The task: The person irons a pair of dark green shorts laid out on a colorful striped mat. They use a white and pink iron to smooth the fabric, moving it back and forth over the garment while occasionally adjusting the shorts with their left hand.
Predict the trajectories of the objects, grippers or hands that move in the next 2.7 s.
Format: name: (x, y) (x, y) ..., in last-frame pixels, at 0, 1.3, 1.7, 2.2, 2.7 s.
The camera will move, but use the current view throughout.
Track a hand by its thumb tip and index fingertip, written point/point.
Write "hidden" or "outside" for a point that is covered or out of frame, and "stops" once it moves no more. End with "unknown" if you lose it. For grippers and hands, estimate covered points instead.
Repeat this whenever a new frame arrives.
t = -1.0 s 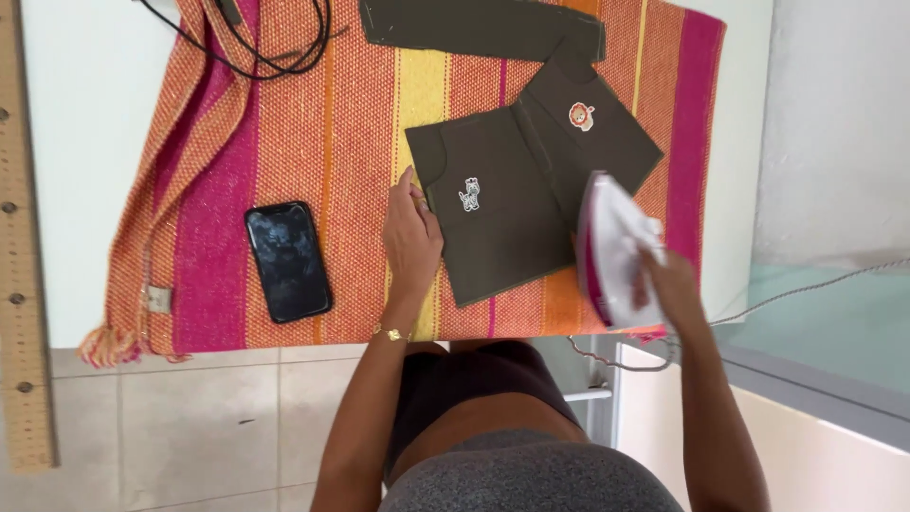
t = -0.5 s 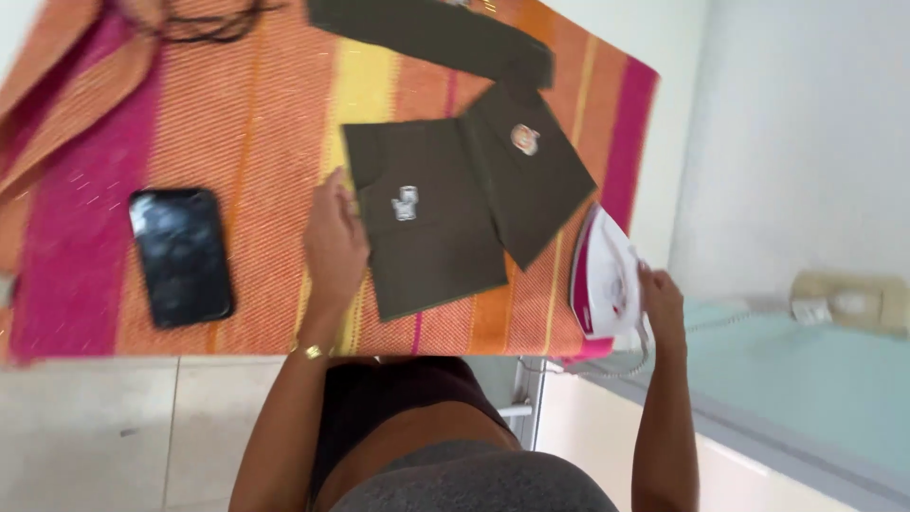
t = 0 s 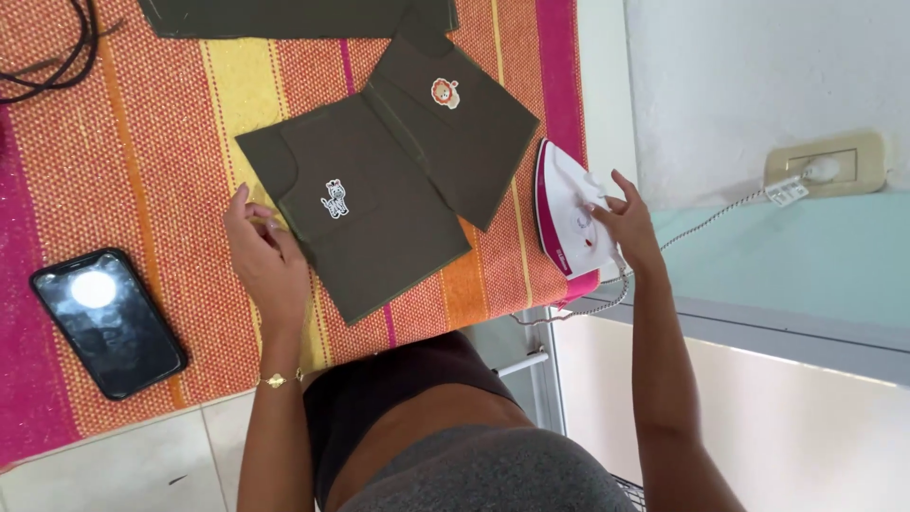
white and pink iron: (573, 210) (573, 210) (571, 212) (600, 60) (614, 90)
left hand: (273, 228)/(246, 188) (275, 227)/(252, 188) (276, 225)/(252, 187) (282, 217)/(256, 188) (307, 192)/(285, 191)
right hand: (585, 209)/(611, 181) (586, 205)/(610, 181) (583, 206)/(598, 186) (608, 85)/(631, 67) (599, 118)/(631, 104)

